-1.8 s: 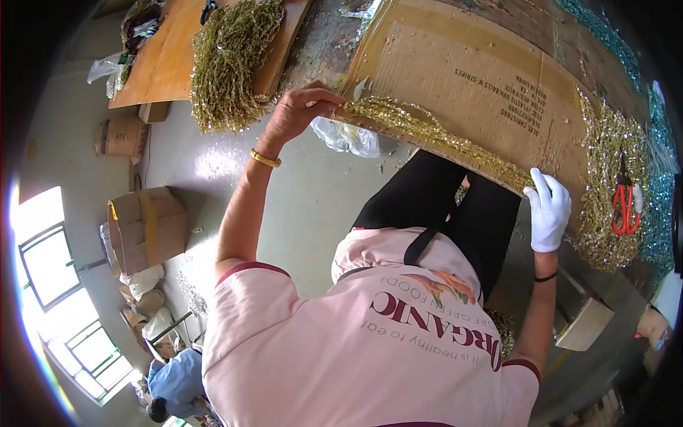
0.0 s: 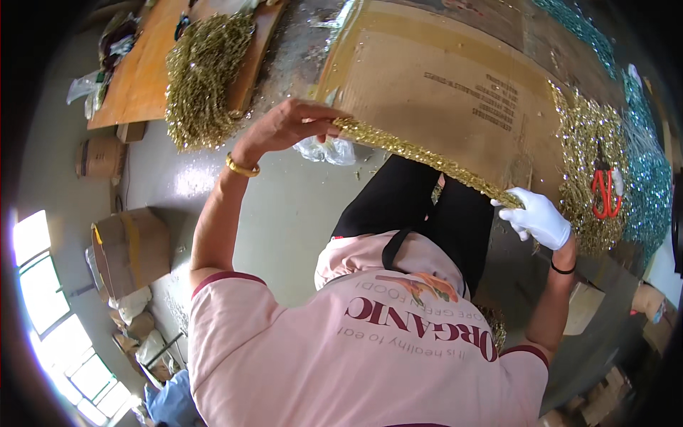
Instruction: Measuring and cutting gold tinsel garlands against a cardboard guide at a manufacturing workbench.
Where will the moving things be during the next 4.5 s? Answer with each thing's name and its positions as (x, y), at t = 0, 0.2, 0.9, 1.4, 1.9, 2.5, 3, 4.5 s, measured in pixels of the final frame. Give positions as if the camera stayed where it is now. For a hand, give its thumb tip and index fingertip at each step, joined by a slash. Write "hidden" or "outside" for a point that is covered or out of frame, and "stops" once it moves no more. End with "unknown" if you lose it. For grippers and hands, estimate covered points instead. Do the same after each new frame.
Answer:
gold tinsel strand bundle: (427, 157) (437, 158) (439, 141) (435, 86) (560, 81) hidden hidden hidden
left hand: (333, 128)/(349, 117) (326, 130)/(338, 114) (334, 111)/(339, 109) (403, 59)/(413, 39) (573, 16)/outside unknown
right hand: (497, 209)/(492, 198) (514, 196)/(505, 182) (460, 173)/(487, 117) (413, 103)/(391, 99) (574, 81)/(580, 51) unknown

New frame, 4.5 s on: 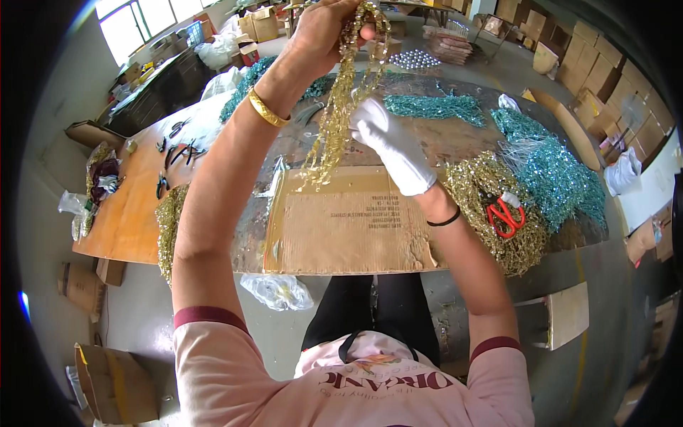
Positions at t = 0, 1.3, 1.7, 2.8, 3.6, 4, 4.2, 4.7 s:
gold tinsel strand bundle: (339, 107) (350, 75) (392, 97) (380, 177) (382, 259) (348, 262) (338, 294) (345, 305)
left hand: outside/(369, 8) outside outside (364, 87)/(361, 86) (362, 179)/(368, 177) (270, 222)/(280, 220) (249, 252)/(257, 250) (260, 291)/(262, 286)
right hand: (359, 118)/(359, 98) (407, 174)/(401, 181) (453, 69)/(465, 47) (382, 147)/(391, 110) (373, 205)/(353, 216) (405, 315)/(390, 303) (412, 340)/(399, 338) (430, 321)/(423, 314)

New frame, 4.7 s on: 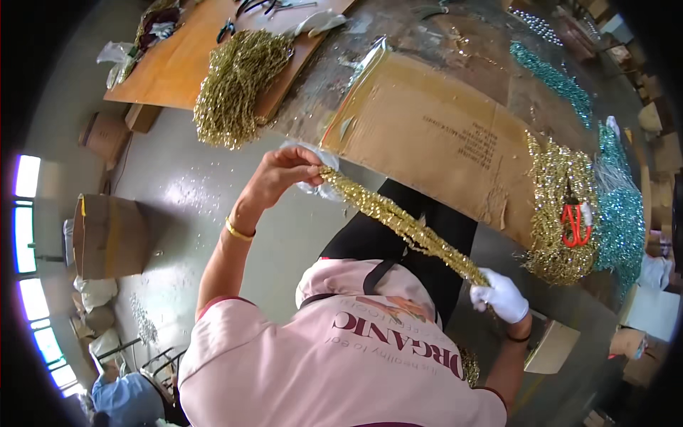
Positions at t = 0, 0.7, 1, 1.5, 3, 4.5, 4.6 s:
gold tinsel strand bundle: (403, 224) (423, 188) (422, 184) (410, 182) (434, 180) (427, 186) (422, 184)
left hand: (313, 168)/(317, 164) (317, 151)/(322, 144) (313, 144)/(318, 137) (317, 146)/(322, 144) (322, 131)/(325, 129) (334, 143)/(337, 135) (330, 145)/(333, 137)
right hand: (474, 286)/(467, 273) (494, 223)/(493, 203) (491, 220)/(497, 198) (493, 225)/(497, 210) (344, 142)/(352, 134) (342, 149)/(348, 146) (339, 147)/(345, 146)

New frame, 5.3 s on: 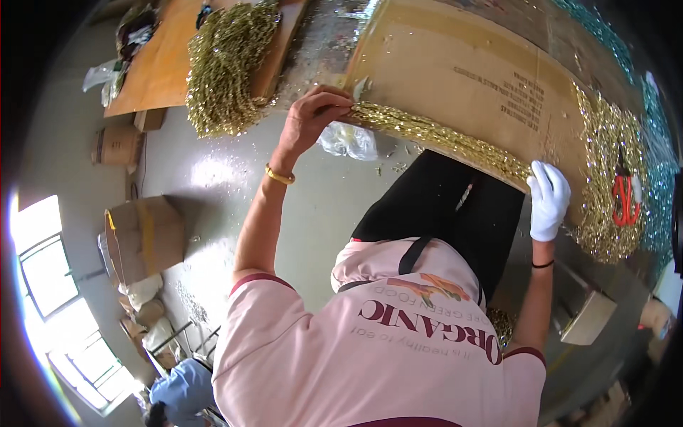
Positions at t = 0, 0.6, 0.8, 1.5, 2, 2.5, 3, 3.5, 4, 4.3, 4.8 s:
gold tinsel strand bundle: (446, 139) (436, 130) (437, 132) (446, 134) (448, 138) (456, 140) (456, 139) (458, 146) (461, 141) stops
left hand: (344, 109)/(349, 103) (325, 103)/(331, 94) (327, 106)/(332, 98) (309, 100)/(316, 94) (511, 176)/(523, 163) (512, 169)/(520, 165) (513, 172)/(526, 164) (511, 177)/(521, 169) (519, 172)/(528, 168) stops
right hand: (532, 176)/(536, 162) (532, 172)/(535, 156) (532, 173)/(535, 158) (528, 175)/(535, 165) (525, 173)/(531, 162) (527, 180)/(537, 166) (530, 179)/(535, 171) (523, 181)/(526, 173) (530, 180)/(536, 172) stops

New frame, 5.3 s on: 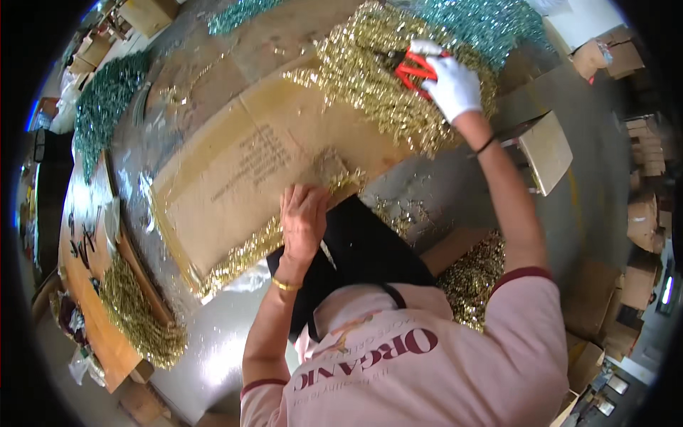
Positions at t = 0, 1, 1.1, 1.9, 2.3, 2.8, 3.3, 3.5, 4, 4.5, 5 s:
red-handled scissors: (416, 68) (389, 226) (388, 226) (379, 223) (374, 222) (370, 224) (369, 225) (368, 225) (374, 224) stops
right hand: (429, 78)/(433, 61) (390, 226)/(375, 236) (386, 227)/(373, 236) (374, 234)/(368, 233) (368, 234)/(364, 233) (352, 226)/(358, 236) (356, 233)/(370, 242) (360, 242)/(363, 234) (369, 240)/(360, 224) (355, 230)/(379, 216) (359, 226)/(365, 237)

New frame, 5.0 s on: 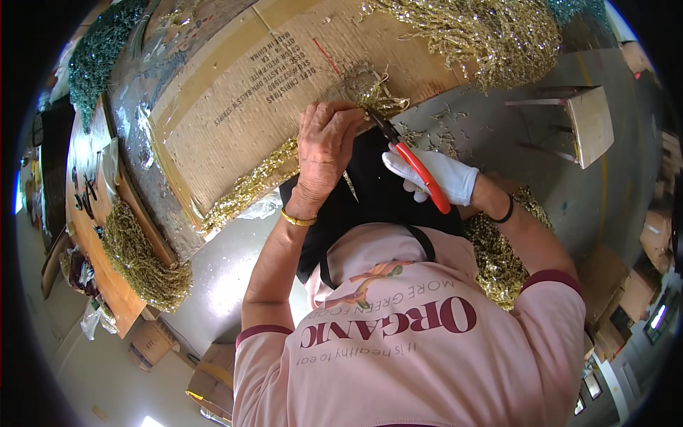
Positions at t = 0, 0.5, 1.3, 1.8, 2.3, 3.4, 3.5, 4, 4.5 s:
gold tinsel strand bundle: (279, 163) (278, 164) (278, 163) (278, 163) (278, 161) (276, 161) (276, 160) (284, 160) (263, 170)
red-handled scissors: (408, 158) (403, 161) (412, 159) (406, 163) (401, 162) (406, 158) (406, 158) (416, 159) (408, 103)
left hand: (357, 122)/(360, 113) (355, 124)/(359, 115) (356, 123)/(359, 114) (357, 125)/(360, 115) (356, 125)/(361, 116) (355, 125)/(361, 116) (353, 125)/(359, 116) (362, 126)/(369, 117) (365, 111)/(363, 94)
right hand: (390, 163)/(394, 175) (382, 172)/(392, 150) (400, 187)/(387, 166) (395, 183)/(389, 160) (386, 169)/(401, 161) (383, 164)/(404, 161) (382, 165)/(403, 166) (401, 157)/(399, 171) (383, 109)/(387, 88)

